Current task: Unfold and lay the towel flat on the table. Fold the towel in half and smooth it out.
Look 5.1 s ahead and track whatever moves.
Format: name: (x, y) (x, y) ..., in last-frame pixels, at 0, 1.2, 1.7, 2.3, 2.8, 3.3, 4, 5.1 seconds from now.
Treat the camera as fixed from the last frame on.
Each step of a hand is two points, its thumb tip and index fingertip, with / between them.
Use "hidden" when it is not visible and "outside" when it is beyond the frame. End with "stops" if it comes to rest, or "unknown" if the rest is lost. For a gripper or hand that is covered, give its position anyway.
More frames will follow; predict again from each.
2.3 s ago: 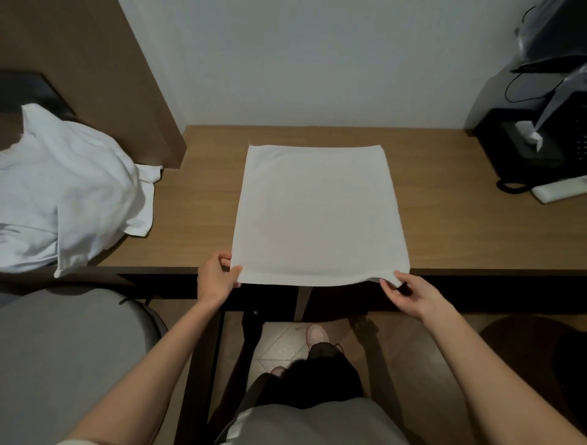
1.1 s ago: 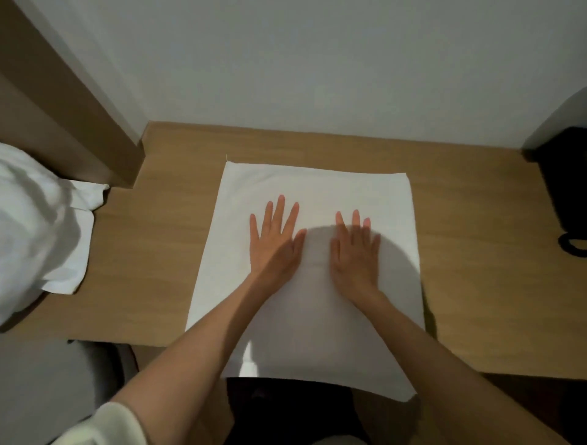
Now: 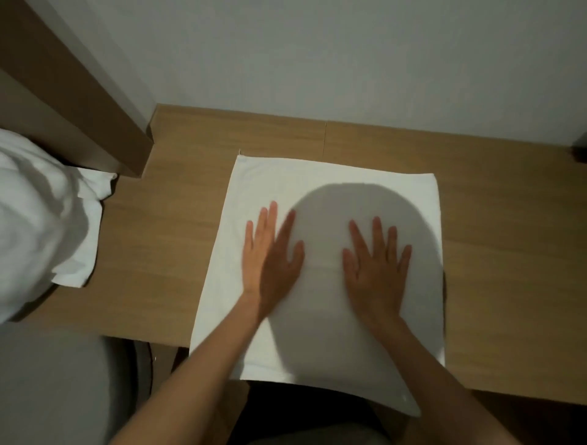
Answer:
white towel: (326, 275) (320, 296) (317, 304) (310, 333) (312, 337) (321, 286) (329, 239) (322, 238)
left hand: (295, 242)/(288, 209) (225, 319)/(211, 284) (213, 334)/(197, 334) (187, 381)/(182, 373) (160, 333)/(177, 319) (210, 233)/(207, 236) (230, 174)/(221, 175) (288, 222)/(281, 189)
right hand: (349, 251)/(356, 222) (412, 356)/(426, 326) (410, 369)/(423, 369) (432, 419)/(460, 394) (487, 390)/(476, 368) (465, 282)/(472, 286) (439, 194)/(434, 201) (361, 233)/(368, 201)

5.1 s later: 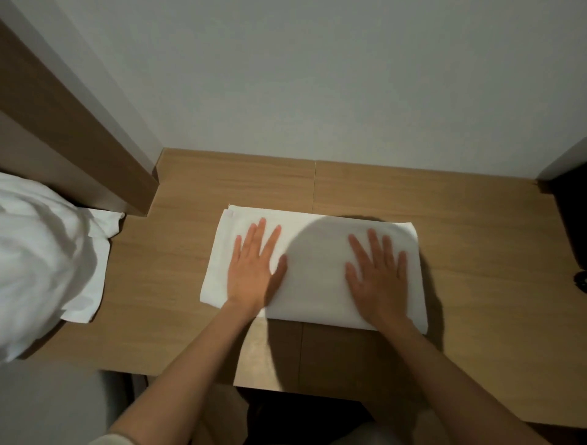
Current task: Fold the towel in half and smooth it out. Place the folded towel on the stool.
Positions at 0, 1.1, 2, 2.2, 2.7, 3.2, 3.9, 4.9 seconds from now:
white towel: (315, 269) (315, 271) (306, 283) (297, 306) (275, 391) outside outside outside
left hand: (282, 254)/(276, 224) (243, 246)/(230, 218) (234, 266)/(232, 242) (216, 285)/(215, 257) (174, 378)/(170, 337) outside outside unknown
right hand: (350, 264)/(355, 233) (381, 274)/(389, 247) (384, 285)/(398, 262) (385, 311)/(401, 283) (388, 394)/(407, 355) outside outside outside

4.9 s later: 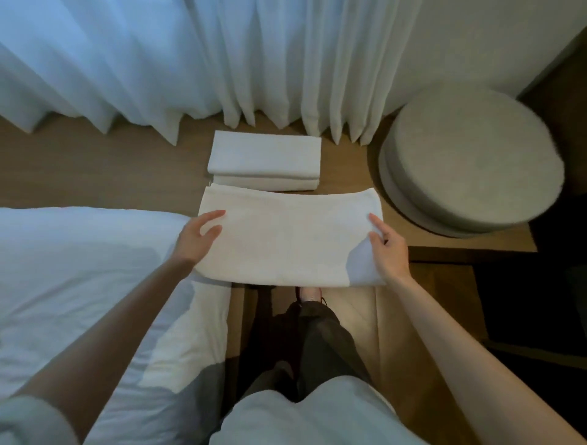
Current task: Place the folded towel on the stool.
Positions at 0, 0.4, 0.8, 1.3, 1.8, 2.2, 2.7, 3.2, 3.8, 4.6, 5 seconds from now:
white towel: (292, 239) (277, 174) (266, 143) (265, 149) (265, 138) (266, 145) (267, 146) stops
left hand: (218, 224)/(223, 211) (208, 170)/(215, 161) (210, 136)/(216, 128) (220, 142)/(223, 136) (217, 136)/(217, 129) (217, 141)/(219, 134) (218, 145)/(219, 139) (218, 150)/(215, 157) (223, 151)/(212, 138) (249, 146)/(239, 132) (257, 159)/(250, 146)
right hand: (369, 230)/(368, 215) (344, 159)/(340, 147) (322, 136)/(321, 126) (311, 149)/(313, 141) (313, 137)/(316, 127) (313, 143)/(314, 134) (312, 149)/(314, 141) (312, 156)/(317, 165) (313, 157)/(318, 143) (284, 150)/(299, 138) (292, 161)/(301, 151)

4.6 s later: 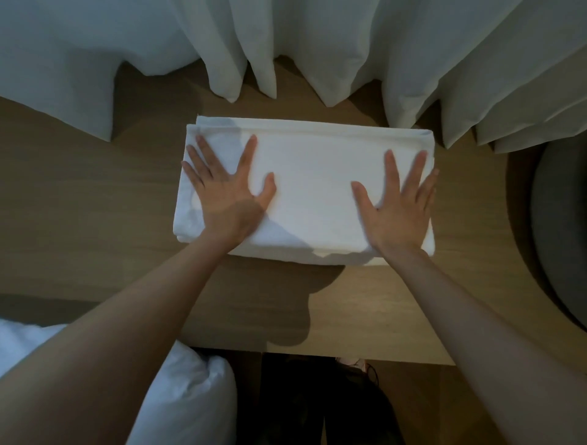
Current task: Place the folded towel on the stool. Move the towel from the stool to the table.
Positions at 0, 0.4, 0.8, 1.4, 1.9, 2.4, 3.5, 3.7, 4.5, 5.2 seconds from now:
white towel: (307, 186) (306, 186) (331, 192) (331, 192) (331, 192) hidden hidden hidden hidden hidden
left hand: (271, 172)/(247, 134) (293, 216)/(275, 177) (454, 259)/(466, 221) unknown
right hand: (355, 185)/(391, 153) (376, 221)/(395, 190) (564, 283)/(564, 251) unknown

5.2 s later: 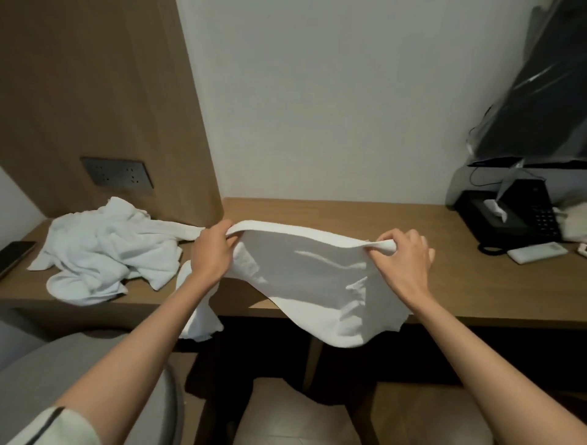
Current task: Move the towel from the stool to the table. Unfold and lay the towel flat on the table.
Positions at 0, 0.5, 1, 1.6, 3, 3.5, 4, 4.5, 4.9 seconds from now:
white towel: (303, 275) (371, 317) (352, 287) (347, 283) (361, 270) (348, 277) (344, 277) (343, 268) (349, 275)
left hand: (237, 229)/(233, 237) (353, 288)/(337, 302) (280, 243)/(285, 238) (289, 199)/(292, 195) (306, 249)/(282, 252) (252, 242)/(240, 249) (279, 242)/(267, 231) (266, 226)/(260, 212) (271, 220)/(263, 209)
right hand: (369, 247)/(375, 245) (468, 267)/(467, 268) (450, 241)/(442, 238) (420, 209)/(414, 207) (328, 234)/(321, 228) (333, 252)/(319, 244) (296, 234)/(287, 224) (289, 227)/(289, 213) (305, 221)/(308, 213)

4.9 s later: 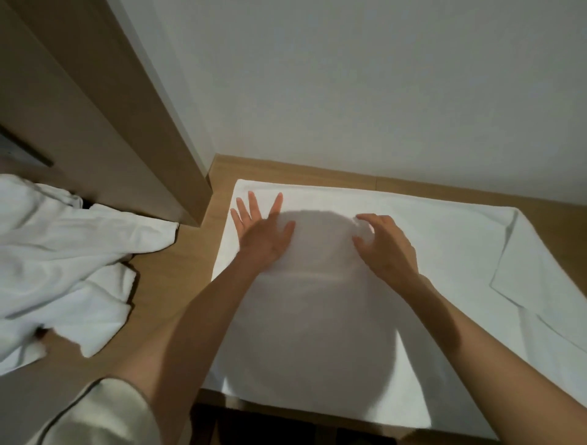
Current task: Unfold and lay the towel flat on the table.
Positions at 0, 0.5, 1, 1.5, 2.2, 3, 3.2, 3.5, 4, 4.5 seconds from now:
white towel: (404, 307) (405, 313) (434, 313) (430, 305) (421, 305) (461, 319) (450, 321) (439, 322) (418, 315) (461, 363)
left hand: (291, 220)/(280, 193) (457, 266)/(456, 231) (513, 263)/(500, 228) (526, 266)/(502, 229) (534, 251)/(504, 212) (572, 337)/(557, 299) (556, 359)/(538, 319) (546, 367)/(535, 330) (534, 419)/(532, 383) (406, 390)/(384, 361)
right hand: (353, 234)/(359, 214) (517, 305)/(524, 284) outside (551, 270)/(571, 238) (560, 242)/(574, 220) outside outside outside outside (552, 378)/(535, 378)

